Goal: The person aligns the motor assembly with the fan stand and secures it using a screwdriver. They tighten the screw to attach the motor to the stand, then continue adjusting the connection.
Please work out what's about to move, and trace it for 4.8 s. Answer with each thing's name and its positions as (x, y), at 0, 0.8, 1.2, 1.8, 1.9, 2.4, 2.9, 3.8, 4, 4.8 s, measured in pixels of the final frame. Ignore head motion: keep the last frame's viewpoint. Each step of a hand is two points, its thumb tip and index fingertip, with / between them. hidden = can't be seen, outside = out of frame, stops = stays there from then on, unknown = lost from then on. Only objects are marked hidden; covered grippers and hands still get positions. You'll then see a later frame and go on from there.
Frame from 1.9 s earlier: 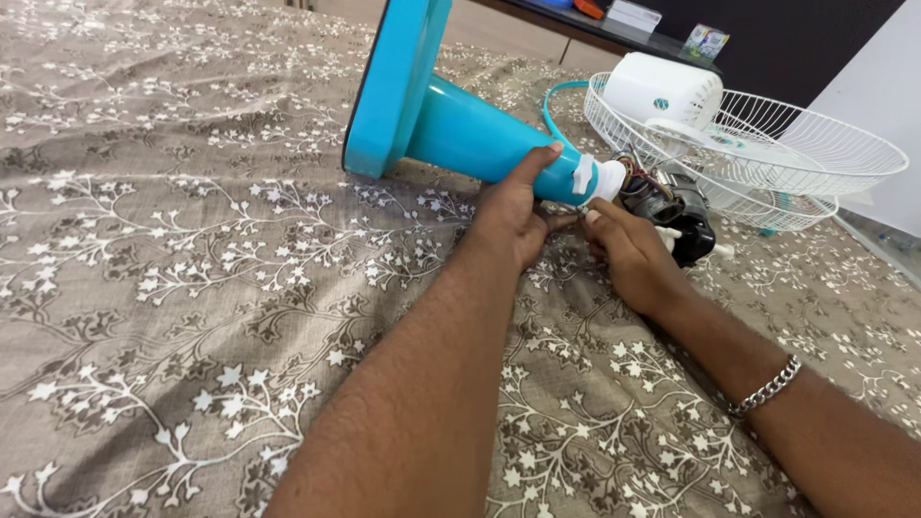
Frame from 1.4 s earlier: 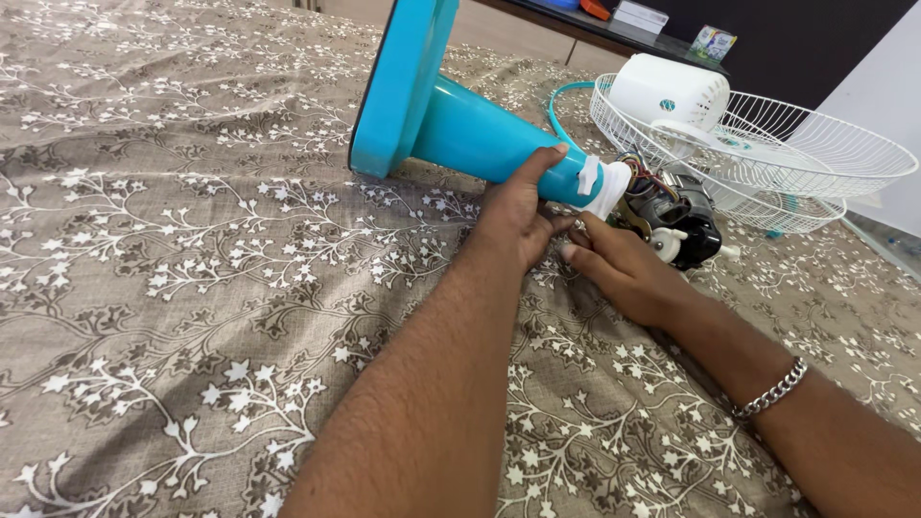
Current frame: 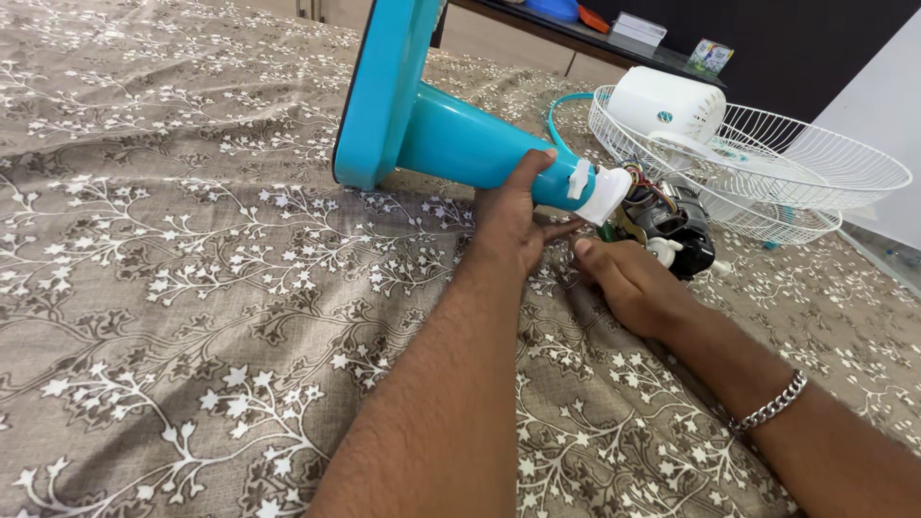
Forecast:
turquoise fan stand: (429, 122) (431, 120) (423, 121) (437, 116) (437, 115) (441, 119) (445, 116) stops
left hand: (549, 155)/(533, 155) (548, 162)/(539, 163) (541, 159)/(534, 162) (556, 160)/(535, 160) (557, 160)/(537, 161) (563, 158)/(542, 160) (565, 161)/(546, 163) stops
right hand: (578, 246)/(589, 274) (563, 264)/(581, 281) (557, 275)/(580, 279) (558, 268)/(571, 268) (563, 261)/(571, 269) (566, 262)/(561, 259) (558, 270)/(567, 266) (611, 213)/(609, 203) (607, 202)/(600, 194) (575, 246)/(592, 245)

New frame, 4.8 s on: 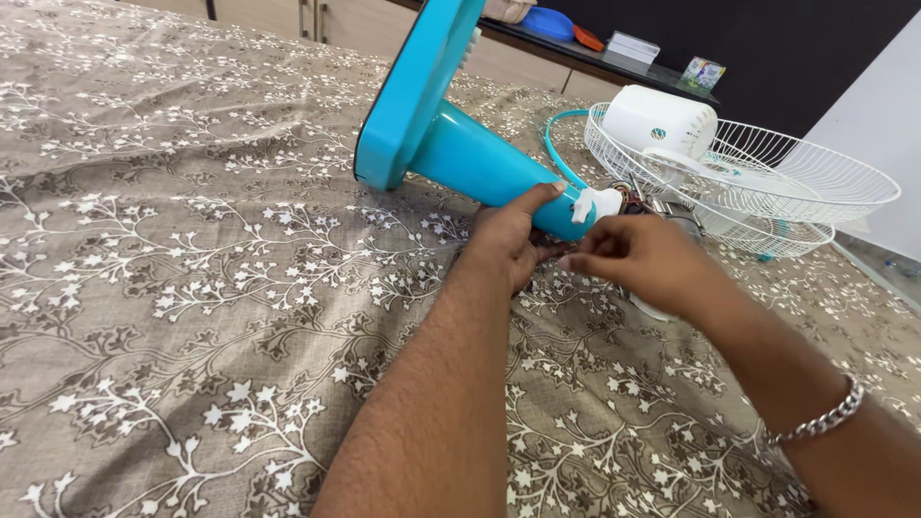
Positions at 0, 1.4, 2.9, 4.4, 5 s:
turquoise fan stand: (445, 137) (440, 131) (422, 102) (325, 125) (338, 130)
black and silver fan motor: (673, 220) (658, 244) (668, 195) (649, 212) (644, 216)
left hand: (555, 186)/(545, 188) (546, 177)/(510, 175) (566, 131)/(520, 163) (525, 188)/(502, 159) (511, 182)/(507, 170)
right hand: (571, 264)/(588, 263) (675, 194)/(666, 227) (629, 215)/(719, 182) (605, 255)/(697, 212) (600, 258)/(677, 191)

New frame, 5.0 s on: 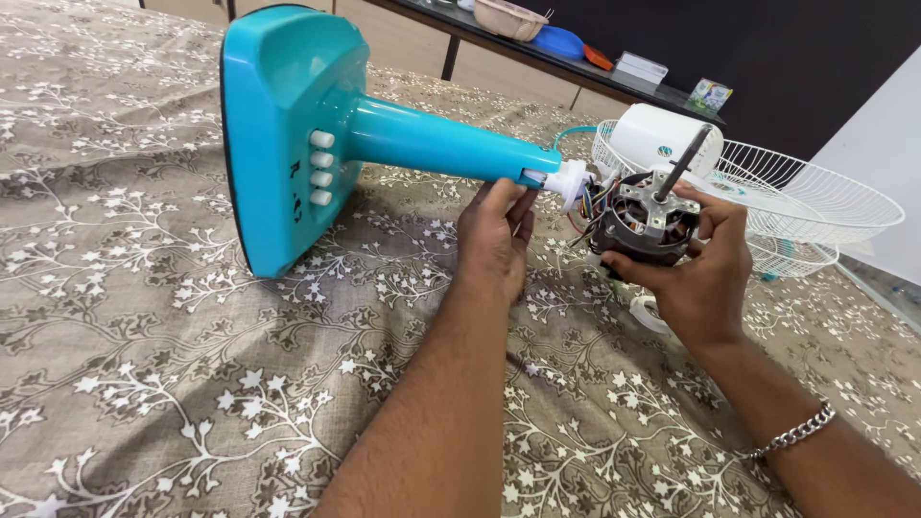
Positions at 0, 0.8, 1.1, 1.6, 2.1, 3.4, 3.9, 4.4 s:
turquoise fan stand: (353, 129) (355, 127) (365, 122) (355, 121) (352, 121) (357, 117) (361, 112) (365, 112)
black and silver fan motor: (646, 219) (600, 237) (600, 272) stops
left hand: (518, 184)/(515, 173) (512, 152)/(502, 158) (519, 170)/(512, 175) (516, 174)/(501, 175) (513, 173)/(497, 173) (519, 169)/(505, 168) stops
right hand: (603, 260)/(680, 196) (602, 287)/(655, 251) (709, 231)/(689, 239) (608, 169)/(603, 165) (550, 179)/(539, 169) (548, 187)/(545, 178) (545, 188)/(537, 169) (550, 185)/(544, 175)

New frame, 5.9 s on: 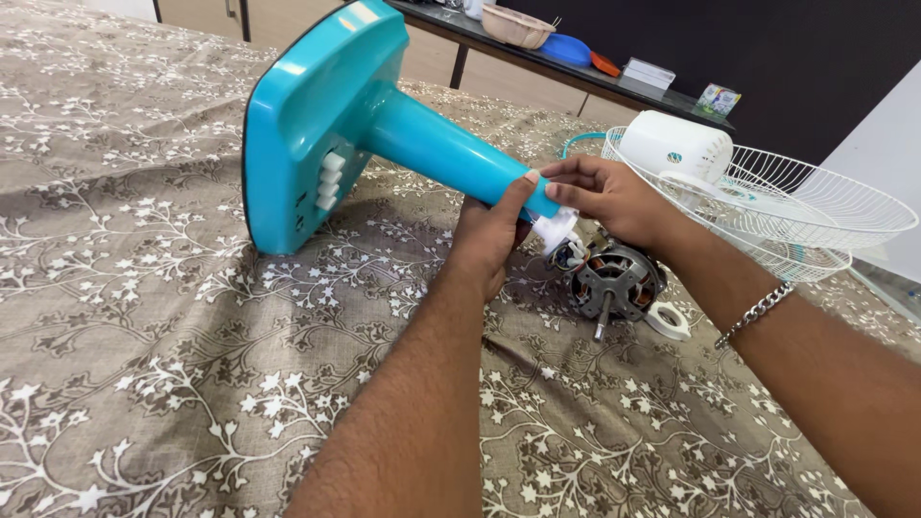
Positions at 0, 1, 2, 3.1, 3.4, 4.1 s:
right hand: (553, 191)/(541, 179) (545, 200)/(535, 182) (541, 194)/(530, 172) (540, 192)/(526, 175) (540, 193)/(536, 176) (593, 367)/(566, 324)

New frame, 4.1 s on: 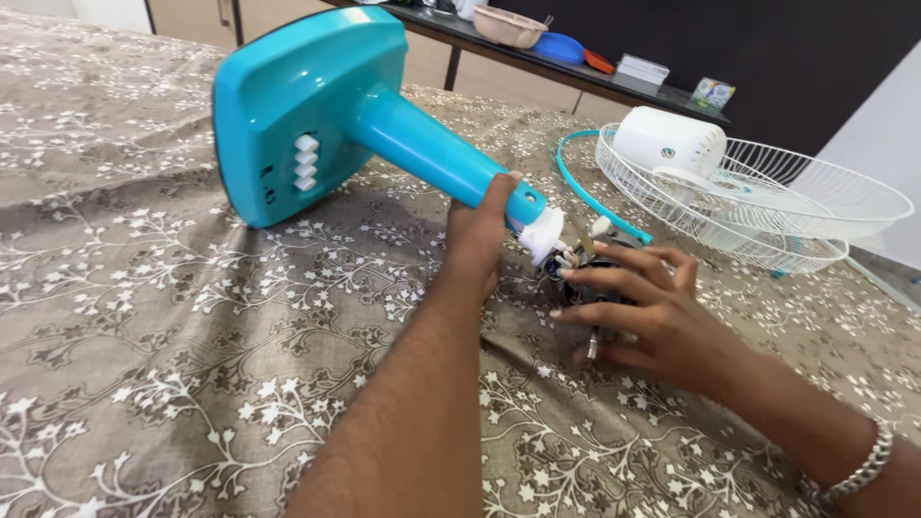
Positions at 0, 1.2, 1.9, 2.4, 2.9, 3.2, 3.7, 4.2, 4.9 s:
turquoise fan stand: (363, 118) (329, 124) (332, 100) (356, 125) (354, 135) (355, 139) (350, 146) (345, 149) (343, 154)
black and silver fan motor: (604, 281) (613, 231) (584, 227) (588, 234) (586, 241) (583, 246) (591, 256) (593, 269) (593, 269)
left hand: (510, 180)/(501, 180) (508, 119)/(447, 153) (460, 131)/(382, 176) (472, 160)/(414, 186) (473, 170)/(417, 180) (484, 176)/(414, 182) (489, 186)/(423, 188) (485, 191)/(471, 190) (474, 173)/(462, 179)
right hand: (587, 361)/(559, 320) (682, 142)/(651, 173) (591, 128)/(583, 160) (571, 140)/(573, 186) (577, 168)/(568, 214) (570, 188)/(566, 194) (584, 184)/(584, 235) (541, 206)/(533, 170) (504, 204)/(495, 181)

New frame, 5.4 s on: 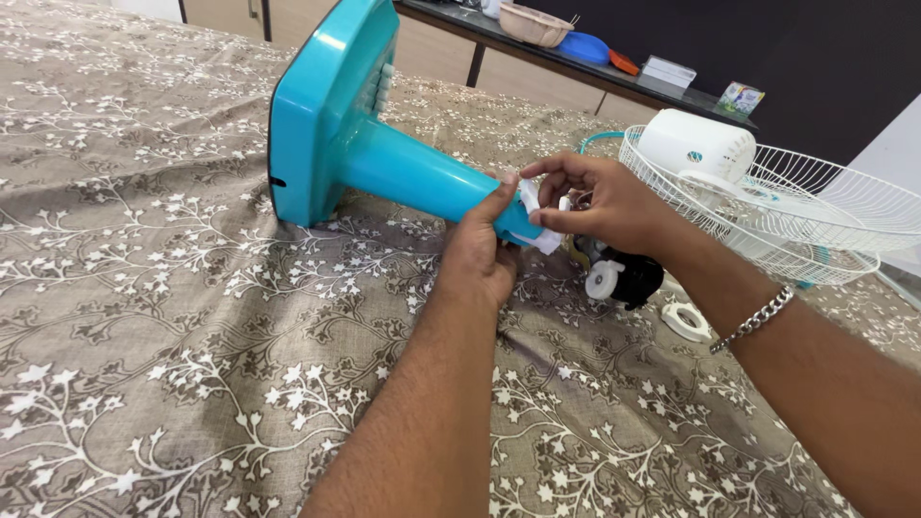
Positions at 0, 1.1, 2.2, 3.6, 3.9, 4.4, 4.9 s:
turquoise fan stand: (374, 148) (386, 138) (401, 129) (404, 127) stops
left hand: (507, 178)/(495, 175) (504, 166)/(491, 172) (519, 163)/(500, 168) (526, 166)/(500, 168) stops
right hand: (534, 224)/(522, 179) (543, 210)/(543, 186) (556, 215)/(538, 183) (557, 197)/(556, 164) (686, 110)/(678, 134) (665, 255)/(663, 257) (660, 259)/(655, 256)

